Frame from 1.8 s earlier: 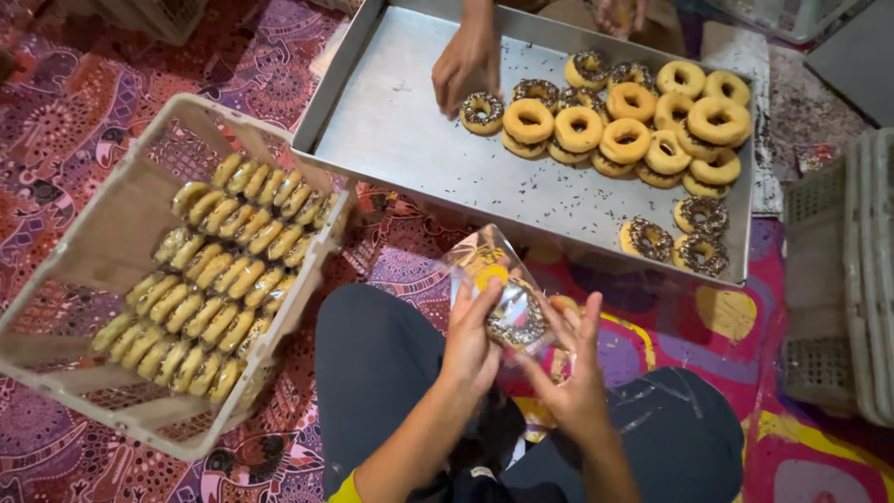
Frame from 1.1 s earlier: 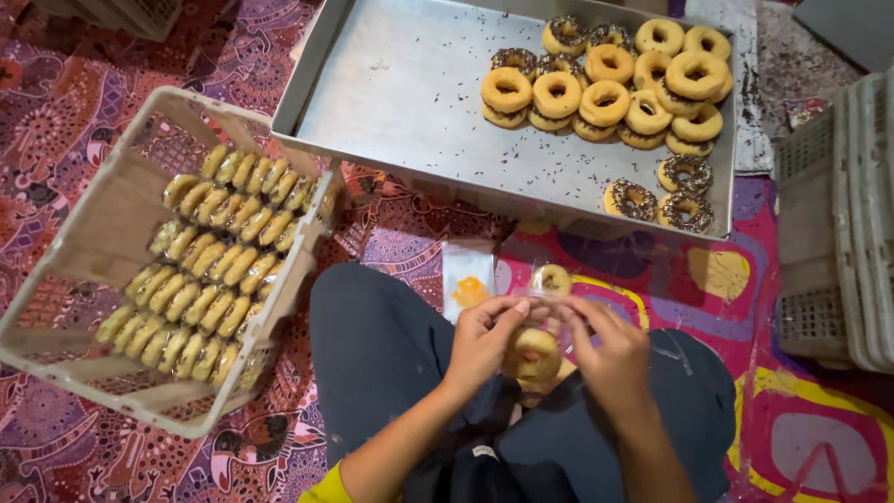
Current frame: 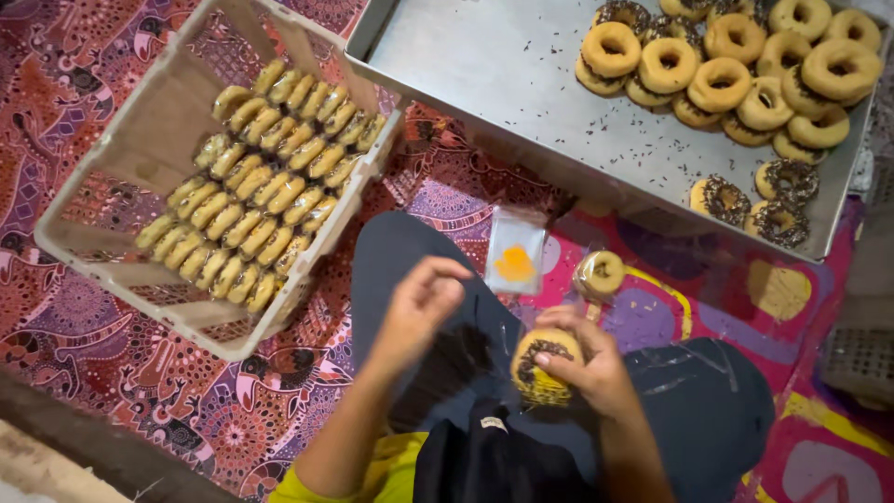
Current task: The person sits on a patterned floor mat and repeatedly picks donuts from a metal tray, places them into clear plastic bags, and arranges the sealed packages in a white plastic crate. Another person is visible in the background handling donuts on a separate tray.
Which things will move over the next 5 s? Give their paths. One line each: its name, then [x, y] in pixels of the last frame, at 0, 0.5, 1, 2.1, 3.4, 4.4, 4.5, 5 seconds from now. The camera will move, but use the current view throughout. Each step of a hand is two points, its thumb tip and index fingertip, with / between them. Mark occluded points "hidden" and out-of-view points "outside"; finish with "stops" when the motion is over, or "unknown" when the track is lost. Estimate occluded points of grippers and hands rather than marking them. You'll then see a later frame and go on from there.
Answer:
bagged sprinkle donut: [546, 363] [430, 278] [520, 289] [334, 154] [247, 60] [267, 56] stops
bagged sprinkle donut: [601, 272] [601, 272] [601, 272] [339, 151] [305, 82] stops
bagged sprinkle donut: [594, 282] [594, 282] [594, 282] [348, 150] [341, 117] stops
clear bag with yellow logo: hidden hidden hidden hidden hidden [504, 260] [505, 263] [606, 202]
left hand: [460, 286]/[464, 277] [406, 299]/[403, 295] [506, 304]/[498, 286] [318, 154]/[326, 149] [242, 62]/[222, 74] [484, 258]/[489, 203] [486, 245]/[486, 190] [495, 210]/[513, 213]
right hand: [541, 365]/[541, 333] [460, 282]/[457, 277] [535, 294]/[539, 283] [547, 334]/[503, 333] [527, 296]/[518, 288] [489, 213]/[496, 210] [498, 221]/[501, 220] [579, 297]/[582, 255]

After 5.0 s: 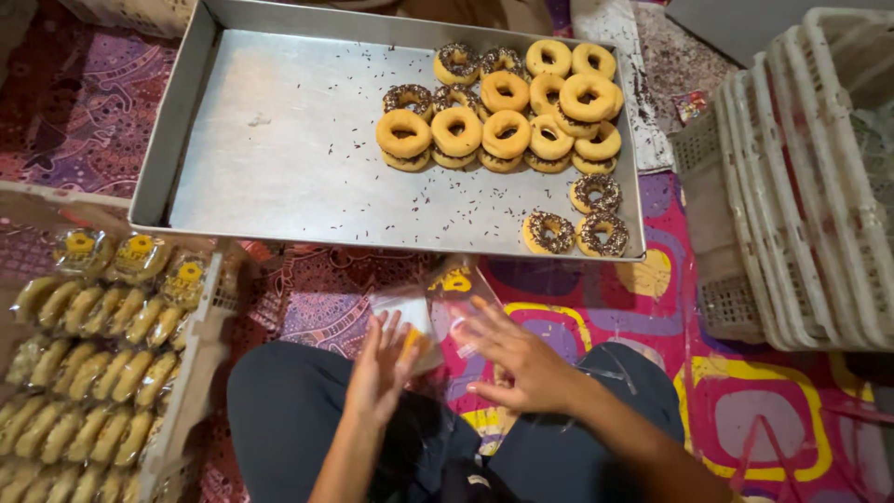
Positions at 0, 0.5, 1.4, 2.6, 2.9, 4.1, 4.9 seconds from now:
chocolate sprinkle donut: [548, 232] [548, 232] [491, 361] [471, 472] outside [345, 429] [455, 350]
clear bag with yellow logo: [458, 296] [381, 307] [464, 340] [481, 467] outside [346, 429] [457, 349]
left hand: [375, 326]/[399, 317] [362, 319]/[386, 307] [450, 350]/[462, 334] [447, 463]/[470, 448] outside [295, 431]/[303, 427] [310, 429]/[321, 434]
right hand: [467, 397]/[453, 356] [583, 250]/[558, 187] [507, 408]/[577, 330] [554, 389]/[558, 377] outside/[462, 451] [363, 384]/[353, 387] [458, 350]/[470, 331]

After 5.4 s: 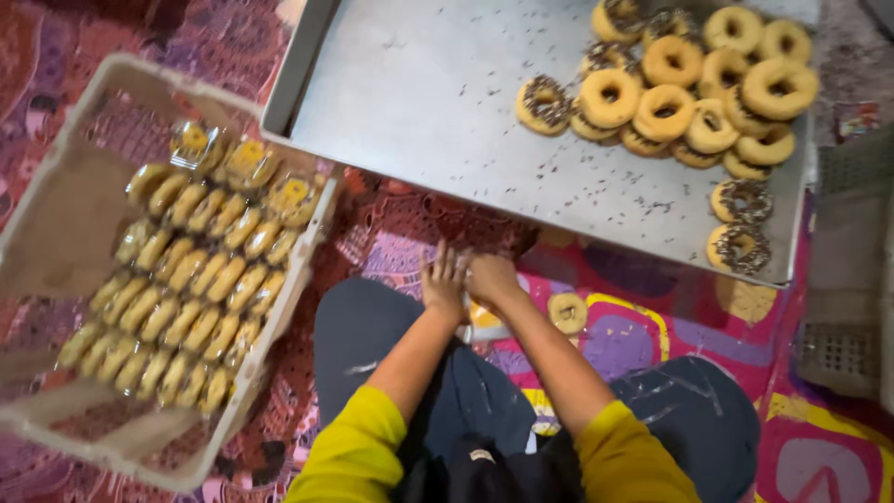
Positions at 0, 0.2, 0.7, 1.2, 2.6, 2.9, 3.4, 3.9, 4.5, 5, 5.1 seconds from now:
chocolate sprinkle donut: [609, 98] [609, 98] [609, 98] [593, 243] [574, 441] [543, 474] [510, 480] [385, 376] [549, 305] [577, 303] [577, 303]
clear bag with yellow logo: [483, 316] [482, 309] [381, 261] [447, 252] [569, 418] [543, 458] [510, 477] [387, 370] [549, 305] [577, 303] [577, 303]
left hand: [468, 322]/[465, 258] [458, 315]/[457, 247] [372, 249]/[394, 242] [434, 250]/[458, 244] [568, 391]/[579, 383] [537, 454]/[544, 440] [470, 449]/[509, 410] [370, 410]/[367, 408] [450, 376]/[441, 341] [468, 316]/[457, 256] [467, 311]/[453, 250]
right hand: [469, 277]/[470, 268] [460, 268]/[464, 262] [561, 156]/[554, 122] [635, 237]/[604, 220] [602, 424]/[596, 390] [642, 390]/[652, 381] [504, 443]/[492, 420] [424, 377]/[424, 371] [556, 312]/[571, 300] [463, 278]/[465, 267] [463, 276]/[465, 262]

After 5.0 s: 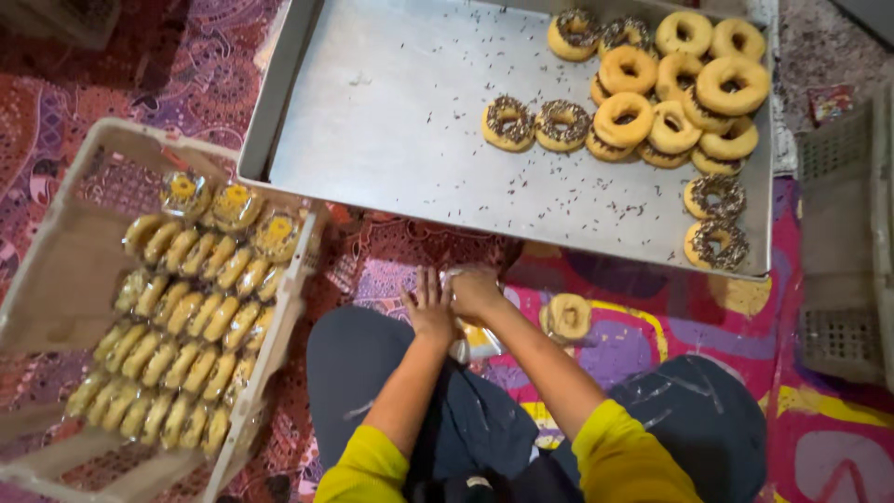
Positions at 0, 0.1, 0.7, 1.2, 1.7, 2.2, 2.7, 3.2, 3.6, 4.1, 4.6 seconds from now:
chocolate sprinkle donut: [508, 123] [508, 123] [508, 123] [489, 124] [510, 326] [507, 347] [574, 460] outside [481, 464] [388, 393] [545, 355]
clear bag with yellow logo: [474, 330] [475, 328] [453, 323] [389, 267] [473, 304] [495, 337] [575, 457] outside [481, 472] [386, 391] [545, 356]
left hand: [461, 336]/[446, 277] [459, 332]/[441, 272] [417, 297]/[451, 288] [368, 261]/[406, 241] [469, 295]/[488, 273] [500, 332]/[506, 318] [556, 407]/[570, 399] outside [460, 421]/[468, 409] [361, 429]/[362, 430] [522, 368]/[516, 355]
right hand: [453, 298]/[454, 287] [452, 296]/[454, 283] [462, 391]/[452, 338] [482, 152]/[496, 63] [508, 363]/[565, 281] [566, 402]/[638, 347] [591, 446]/[583, 415] [580, 480]/[565, 412] [495, 429]/[479, 412] [423, 396]/[425, 395] [555, 352]/[556, 342]

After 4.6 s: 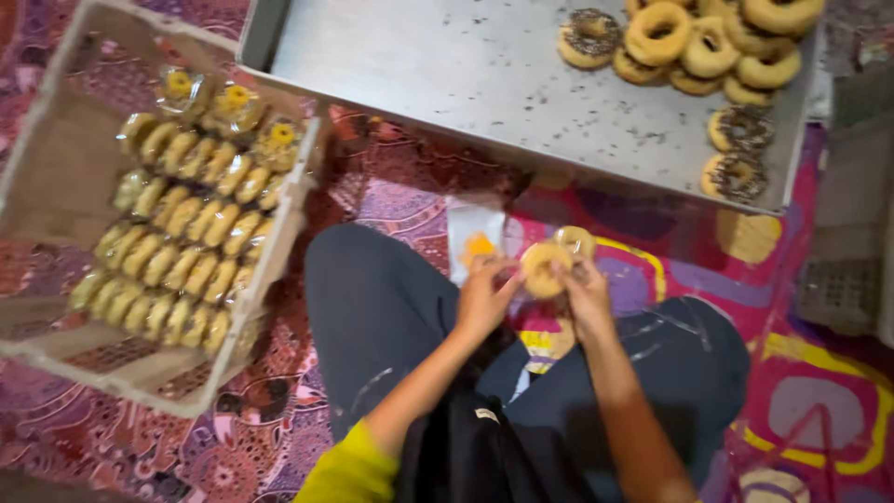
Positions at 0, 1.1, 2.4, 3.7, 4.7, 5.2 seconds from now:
chocolate sprinkle donut: [570, 251] [475, 411] [273, 187] stops
clear bag with yellow logo: [570, 251] [475, 411] [273, 187] stops
chocolate sprinkle donut: [574, 245] [485, 392] [243, 244] [251, 237] stops
clear bag with yellow logo: [574, 245] [485, 392] [243, 244] [251, 237] stops
chocolate sprinkle donut: [545, 268] [506, 375] [232, 250] [234, 292] stops
clear bag with yellow logo: [545, 268] [507, 374] [232, 250] [234, 292] stops
chocolate sprinkle donut: [782, 10] [782, 10] [782, 10] [782, 10] outside [624, 223]
clear bag with yellow logo: hidden hidden hidden [483, 244] [438, 197] [521, 195]
left hand: [520, 276]/[515, 264] [424, 458]/[427, 332] [226, 248]/[237, 260] [474, 264]/[455, 198] [420, 188]/[435, 184] [505, 165]/[537, 167]
right hand: [555, 266]/[557, 258] [525, 369]/[459, 357] [521, 338]/[470, 341] [513, 241]/[507, 219] [756, 19]/outside [668, 229]/[637, 205]

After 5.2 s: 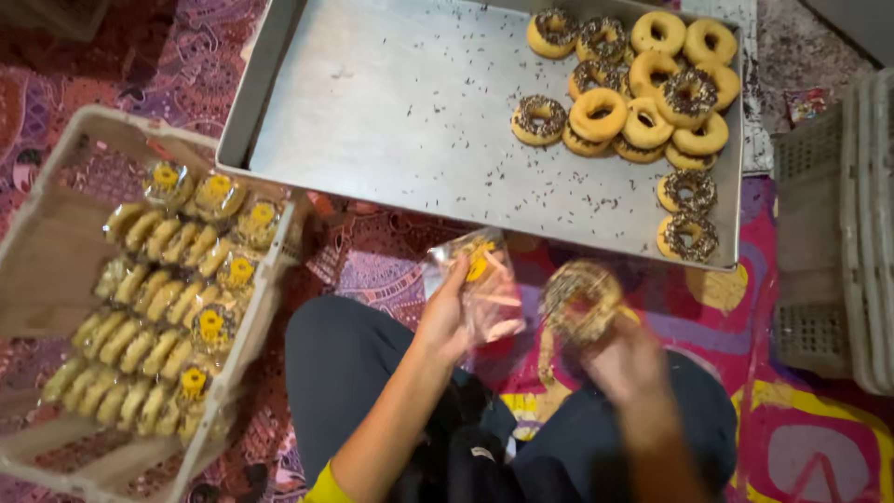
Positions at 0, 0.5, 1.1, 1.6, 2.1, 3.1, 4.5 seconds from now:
chocolate sprinkle donut: [581, 302] [532, 357] [542, 432] [537, 472] [517, 452] [426, 436] [522, 304]
clear bag with yellow logo: [479, 284] [520, 335] [544, 437] [539, 475] [515, 458] [419, 446] [520, 304]
left hand: [461, 257]/[492, 256] [526, 337]/[522, 309] [536, 395]/[553, 385] [521, 453]/[535, 437] [486, 456]/[498, 438] [377, 407]/[391, 400] [458, 341]/[435, 281]
right hand: [619, 310]/[591, 284] [568, 408]/[565, 355] [595, 406]/[589, 385] [594, 466]/[595, 450] [567, 455]/[564, 434] [446, 380]/[437, 380] [513, 303]/[515, 290]

